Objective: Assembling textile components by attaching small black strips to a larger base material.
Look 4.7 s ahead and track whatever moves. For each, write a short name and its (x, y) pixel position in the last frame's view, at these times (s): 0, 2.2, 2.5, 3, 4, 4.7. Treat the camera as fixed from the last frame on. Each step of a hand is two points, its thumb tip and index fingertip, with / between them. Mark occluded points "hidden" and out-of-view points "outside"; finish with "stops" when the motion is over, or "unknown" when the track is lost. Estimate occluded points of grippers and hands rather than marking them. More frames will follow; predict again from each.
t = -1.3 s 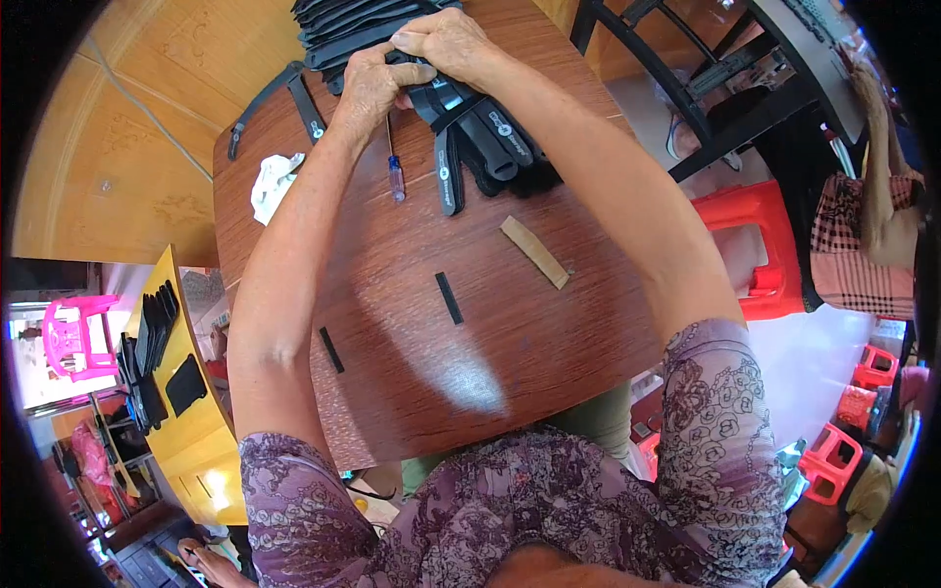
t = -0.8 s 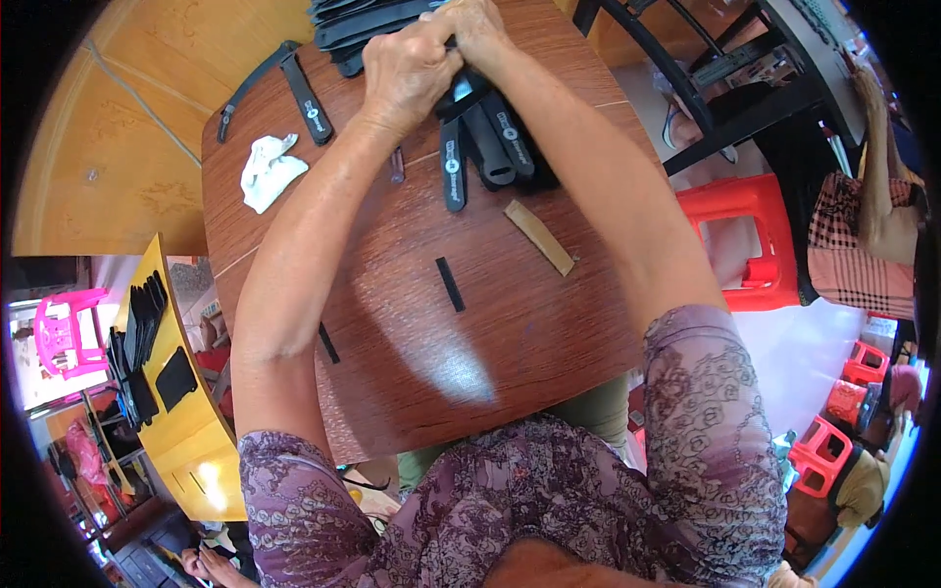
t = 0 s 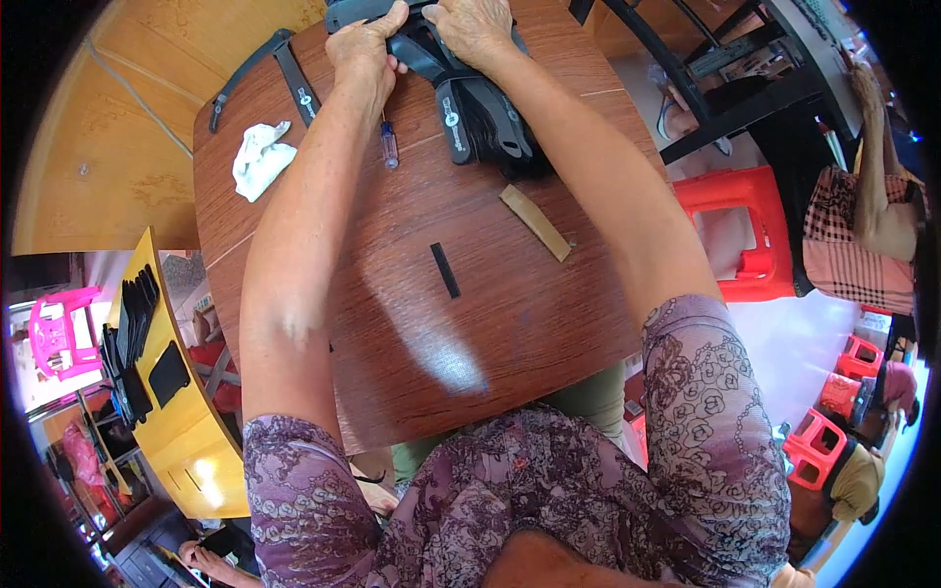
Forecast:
bundle of black logo straps: (470, 88) (459, 65) (445, 66) (514, 88) (525, 91) (524, 87)
thin black tie band: (462, 75) (476, 45) (460, 43) (509, 70) (501, 87) (505, 96)
left hand: (406, 3)/(393, 18) (458, 40)/(462, 45) (438, 48)/(438, 56) (463, 31)/(449, 41) (496, 35)/(488, 48) (505, 36)/(486, 44)
right hand: (424, 14)/(438, 17) (484, 157)/(484, 95) (471, 170)/(462, 125) (570, 69)/(565, 69) (495, 148)/(524, 98) (500, 146)/(527, 96)

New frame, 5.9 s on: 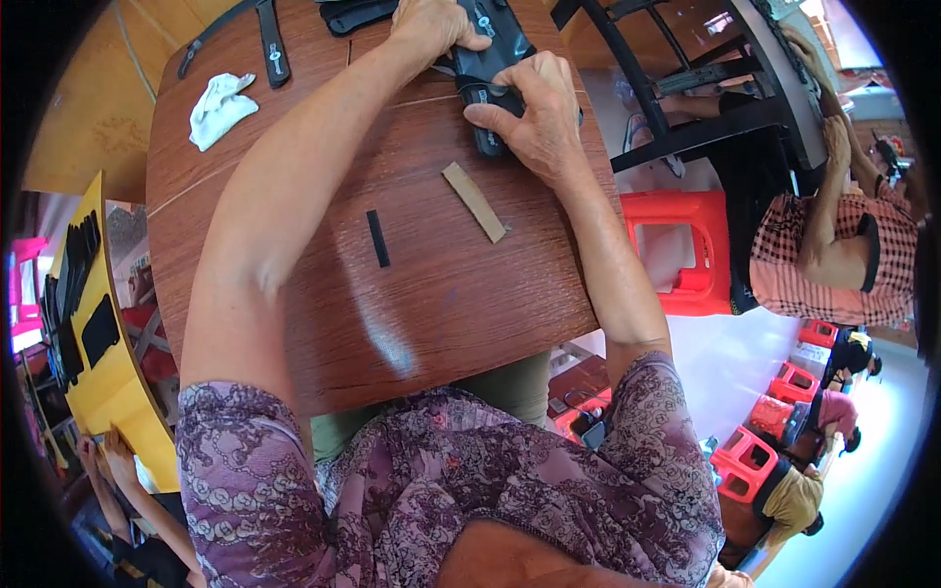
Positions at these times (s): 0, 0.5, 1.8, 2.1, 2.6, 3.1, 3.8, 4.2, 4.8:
bundle of black logo straps: (493, 66) (494, 75) (477, 81) (496, 77) (510, 79) (513, 79) (482, 61) (477, 72) (499, 86)
black strap with white logo: hidden hidden hidden hidden (503, 93) (494, 82) (442, 71) (441, 71) (464, 78)
thin black tie band: (473, 82) (483, 82) (438, 72) (477, 74) (609, 82) (413, 82) stops
left hand: (482, 44)/(451, 44) (500, 36)/(476, 36) (493, 35)/(468, 33) (503, 49)/(477, 47) (503, 54)/(476, 52) (505, 50)/(476, 50) (476, 28)/(446, 31) (447, 33)/(433, 38) (447, 55)/(451, 39)
right hand: (471, 120)/(501, 89) (495, 127)/(514, 86) (480, 78)/(484, 71) (530, 35)/(535, 55) (685, 69)/(681, 79) (564, 60)/(562, 78) (451, 76)/(509, 61) (459, 50)/(492, 46) (446, 21)/(462, 21)

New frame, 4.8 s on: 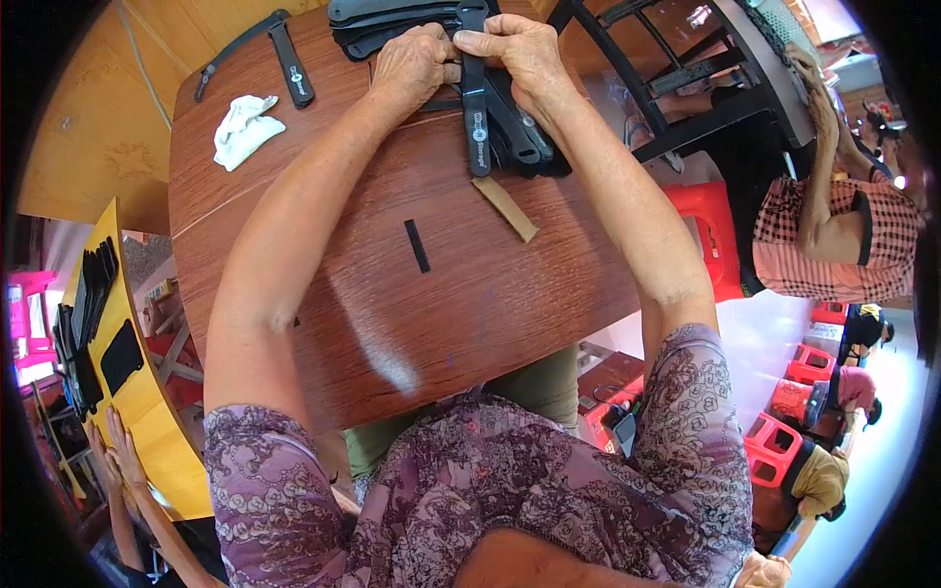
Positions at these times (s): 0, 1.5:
black strap with white logo: (475, 94) (659, 257)
tan cardboard strip: (506, 209) (527, 308)
left hand: (456, 73)/(458, 57) (508, 317)/(531, 310)
right hand: (457, 42)/(471, 41) (710, 189)/(695, 179)

